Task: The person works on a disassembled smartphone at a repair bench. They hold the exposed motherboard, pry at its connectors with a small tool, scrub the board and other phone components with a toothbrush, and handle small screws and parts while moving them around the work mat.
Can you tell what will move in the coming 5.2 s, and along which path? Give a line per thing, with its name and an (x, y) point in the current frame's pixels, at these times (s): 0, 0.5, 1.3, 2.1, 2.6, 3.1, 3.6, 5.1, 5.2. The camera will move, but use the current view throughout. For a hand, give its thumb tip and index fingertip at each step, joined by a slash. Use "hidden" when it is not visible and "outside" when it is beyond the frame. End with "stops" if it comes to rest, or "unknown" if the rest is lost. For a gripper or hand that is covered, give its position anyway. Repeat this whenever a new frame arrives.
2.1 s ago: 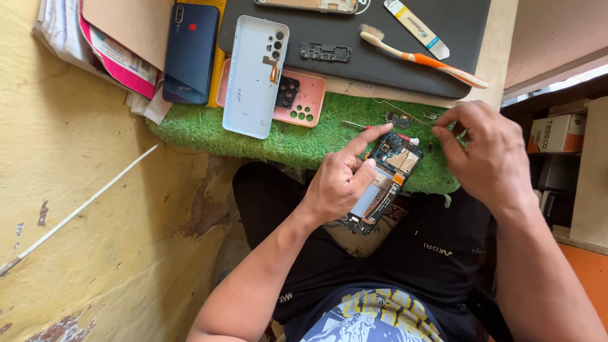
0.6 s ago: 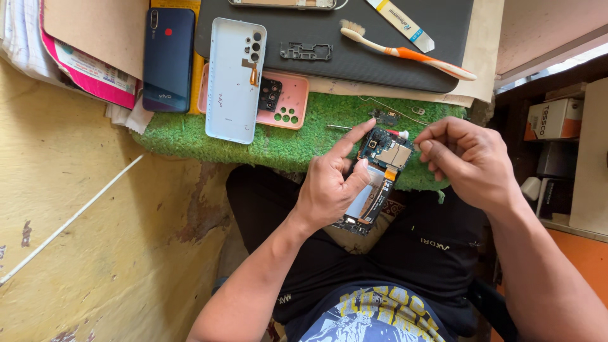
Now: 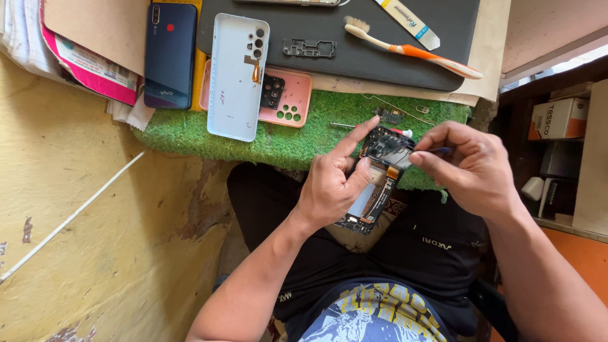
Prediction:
black phone chassis with battery: (376, 181) (377, 180) (355, 97) stops
blue phone motherboard: (389, 149) (440, 114) (437, 121) (419, 130) (410, 142) (394, 165) (377, 164) (393, 181) (392, 183)
metal pry blade with blue end: (437, 151) (486, 137) hidden hidden hidden hidden hidden hidden hidden
left hand: (370, 163)/(372, 116) (371, 172)/(373, 115) (348, 131)/(318, 63) (332, 113)/(329, 86) (386, 170)/(374, 115) (387, 191)/(383, 132) (357, 167)/(376, 122) (369, 208)/(397, 153) (369, 211)/(400, 154)
right hand: (415, 157)/(421, 153) (462, 127)/(478, 130) (455, 128)/(469, 131) (439, 139)/(442, 140) (427, 157)/(430, 162) (402, 187)/(409, 186) (430, 164)/(440, 162) (427, 179)/(422, 180) (426, 180)/(424, 180)

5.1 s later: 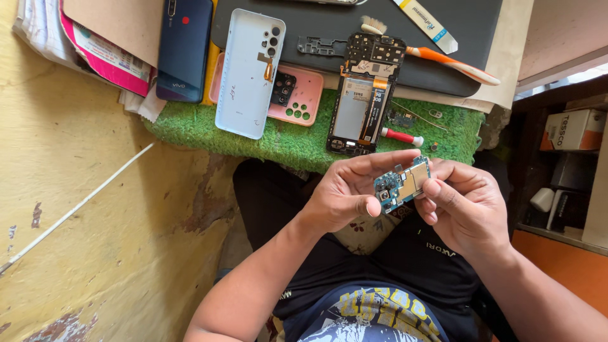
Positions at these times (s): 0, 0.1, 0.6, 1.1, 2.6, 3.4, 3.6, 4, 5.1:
blue phone motherboard: (402, 185) (400, 187) (394, 180) (386, 170) (390, 186) (394, 191) stops
metal pry blade with blue end: hidden hidden hidden (445, 168) (426, 192) (424, 195) (423, 196) (420, 201) (425, 198)
left hand: (376, 211)/(407, 157) (376, 214)/(410, 158) (371, 205)/(405, 150) (357, 190)/(399, 141) (363, 212)/(403, 158) (374, 222)/(405, 163) stops
right hand: (436, 184)/(431, 186) (435, 186)/(433, 186) (439, 180)/(427, 180) (450, 173)/(456, 157) (439, 184)/(438, 184) (435, 184)/(434, 187) (436, 185)/(433, 189) (429, 192)/(429, 193) (434, 189)/(436, 192)

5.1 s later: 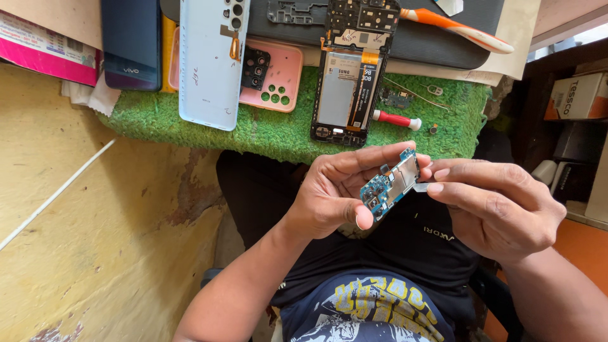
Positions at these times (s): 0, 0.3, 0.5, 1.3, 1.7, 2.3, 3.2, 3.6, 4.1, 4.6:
metal pry blade with blue end: (423, 187) (425, 186) (424, 187) (420, 192) (421, 189) (431, 177) (427, 184) (425, 186) (426, 184) (418, 193)
left hand: (368, 223)/(401, 151) (366, 223)/(403, 150) (366, 223)/(403, 150) (373, 231)/(399, 143) (374, 233)/(399, 145) (373, 235)/(400, 147) (371, 231)/(403, 147) stops
right hand: (433, 177)/(435, 181) (438, 174)/(439, 180) (436, 175)/(439, 179) (428, 188)/(439, 183) (429, 185)/(440, 180) (435, 177)/(451, 171) (443, 173)/(443, 179) (437, 177)/(439, 184) (441, 172)/(441, 178) (428, 184)/(428, 187)

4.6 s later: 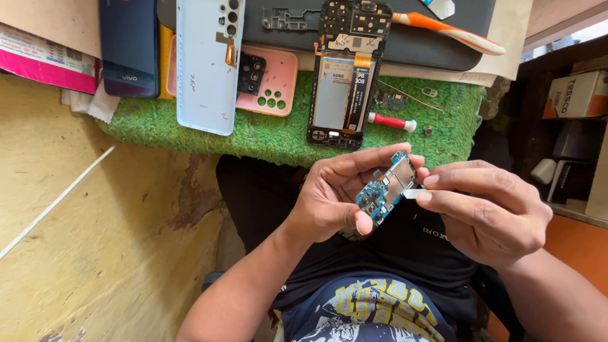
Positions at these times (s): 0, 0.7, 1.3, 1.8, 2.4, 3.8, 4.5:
blue phone motherboard: (386, 189) (383, 186) (384, 185) (359, 166) (361, 158) (375, 179) (375, 179)
metal pry blade with blue end: (414, 194) (415, 189) (420, 183) (417, 163) (414, 138) stops
metal SIM ejector pin: (428, 92) (428, 92) (428, 92) (428, 92) hidden (405, 175) (404, 176)
left hand: (367, 228)/(397, 150) (366, 224)/(399, 143) (365, 225)/(398, 148) (342, 206)/(371, 122) (344, 194)/(373, 116) (357, 228)/(380, 137) (359, 229)/(382, 141)
right hand: (424, 185)/(424, 188) (427, 183)/(428, 182) (433, 177)/(432, 177) (462, 132)/(466, 126) (435, 97)/(439, 83) (406, 180)/(414, 174) (406, 179)/(413, 173)

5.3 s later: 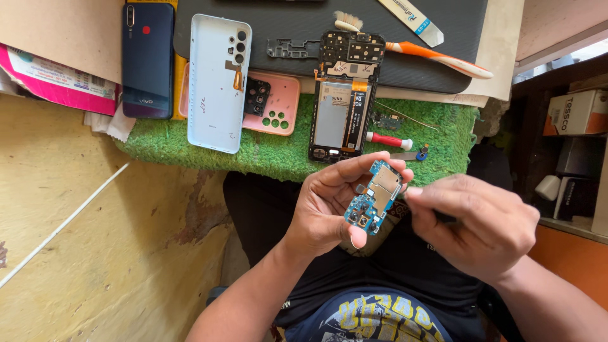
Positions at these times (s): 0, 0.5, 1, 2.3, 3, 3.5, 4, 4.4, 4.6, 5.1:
blue phone motherboard: (373, 198) (374, 198) (374, 201) (370, 198) (371, 197) (365, 190) (356, 180) (362, 186) (366, 187) (375, 196)
metal pry blade with blue end: (409, 156) (409, 156) (409, 156) (409, 156) (409, 156) (409, 156) (409, 156) (412, 173) (413, 180) (416, 200)
metal SIM ejector pin: (403, 193) (399, 201) (401, 195) (407, 195) (406, 199) (421, 164) (434, 131) stops
left hand: (358, 245)/(381, 161) (358, 247)/(383, 161) (358, 247)/(383, 161) (343, 230)/(386, 162) (339, 225)/(390, 162) (339, 219)/(382, 156) (332, 210)/(371, 142) (334, 214)/(377, 153) (342, 216)/(382, 155) (349, 229)/(392, 163)
right hand: (411, 191)/(418, 184) (406, 199)/(413, 193) (407, 195)/(416, 188) (410, 195)/(425, 187) (416, 198)/(422, 191) (456, 154)/(460, 149) (422, 158)/(428, 147) (416, 163)/(420, 152) (433, 160)/(441, 154) (432, 187)/(439, 190)

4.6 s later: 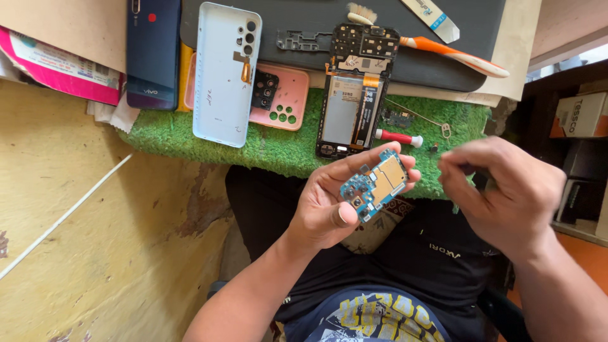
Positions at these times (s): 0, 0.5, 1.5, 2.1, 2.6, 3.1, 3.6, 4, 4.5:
blue phone motherboard: (374, 185) (383, 194) (386, 199) (387, 199) (388, 198) (389, 198) (387, 198) (387, 198) (380, 188)
metal pry blade with blue end: (423, 180) (426, 199) (424, 202) (423, 201) (421, 202) (422, 201) (425, 201) (424, 199) (427, 185)
left hand: (350, 214)/(391, 152) (357, 227)/(401, 162) (365, 237)/(400, 161) (367, 236)/(402, 162) (369, 236)/(401, 162) (369, 237)/(401, 162) (368, 236)/(402, 161) (367, 237)/(402, 162) (362, 226)/(391, 150)
right hand: (442, 159)/(450, 153) (441, 186)/(448, 190) (445, 192)/(447, 194) (439, 195)/(442, 193) (435, 199)/(437, 196) (436, 193)/(439, 193) (437, 193)/(447, 193) (436, 194)/(443, 194) (440, 176)/(441, 175)

